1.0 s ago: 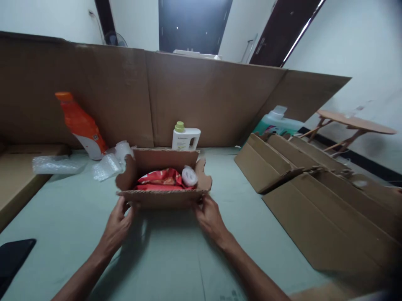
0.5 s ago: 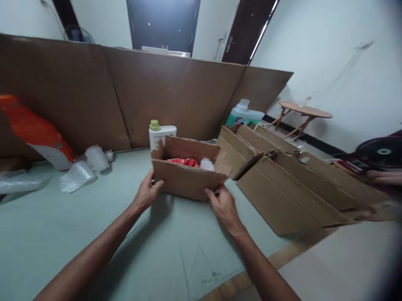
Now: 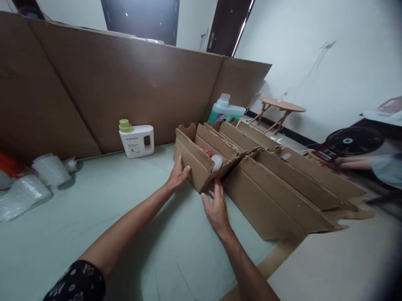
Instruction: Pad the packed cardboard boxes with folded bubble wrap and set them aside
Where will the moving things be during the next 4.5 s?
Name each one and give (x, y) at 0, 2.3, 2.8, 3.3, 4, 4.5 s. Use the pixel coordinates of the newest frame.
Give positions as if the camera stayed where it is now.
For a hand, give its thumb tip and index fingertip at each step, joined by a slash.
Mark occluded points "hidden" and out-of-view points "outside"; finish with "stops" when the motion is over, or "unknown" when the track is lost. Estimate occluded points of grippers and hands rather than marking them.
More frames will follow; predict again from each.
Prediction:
cardboard box with red packets: (199, 161) (205, 152) stops
cardboard box with white and red snack bag: hidden hidden hidden outside (81, 194) (89, 190)
long bubble wrap sheet: (51, 170) (44, 165) (94, 181) (121, 246) (121, 246) (122, 251)
right hand: (204, 192)/(213, 176) (61, 164)/(70, 171) (112, 168)/(114, 171) (141, 232)/(144, 206) (128, 198)/(128, 181) (150, 215)/(149, 212)

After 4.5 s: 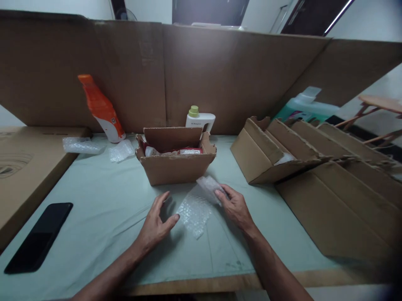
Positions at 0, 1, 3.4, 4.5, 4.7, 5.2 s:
long bubble wrap sheet: (198, 205) (157, 233) (182, 216) (172, 258) (172, 262) (178, 216)
narrow bubble wrap strip: (83, 145) (83, 145) (128, 136) stops
left hand: (176, 214)/(169, 194) (145, 239)/(147, 240) (135, 153)/(136, 146) (171, 217)/(182, 210) (172, 217)/(183, 210) (151, 223)/(163, 207)
right hand: (213, 190)/(209, 188) (197, 199)/(193, 203) unknown

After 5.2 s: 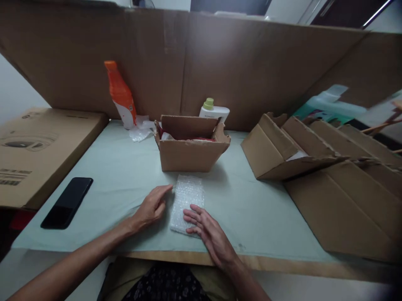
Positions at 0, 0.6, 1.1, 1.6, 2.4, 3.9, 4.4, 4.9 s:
cardboard box with white and red snack bag: (191, 146) (191, 146) (191, 146) (191, 146) (192, 146) (189, 145) (193, 146) (196, 159)
long bubble wrap sheet: (187, 201) (189, 202) (187, 204) (187, 194) hidden (192, 150) (199, 146) (208, 159)
left hand: (163, 203)/(176, 189) (179, 213)/(184, 205) (179, 210)/(186, 205) (178, 199)/(185, 192) (173, 158)/(179, 156) (168, 158)/(169, 140) (175, 156)/(170, 150) (176, 170)/(167, 161)
right hand: (202, 214)/(189, 208) (198, 210)/(194, 203) (199, 210)/(195, 204) (196, 196)/(190, 196) unknown

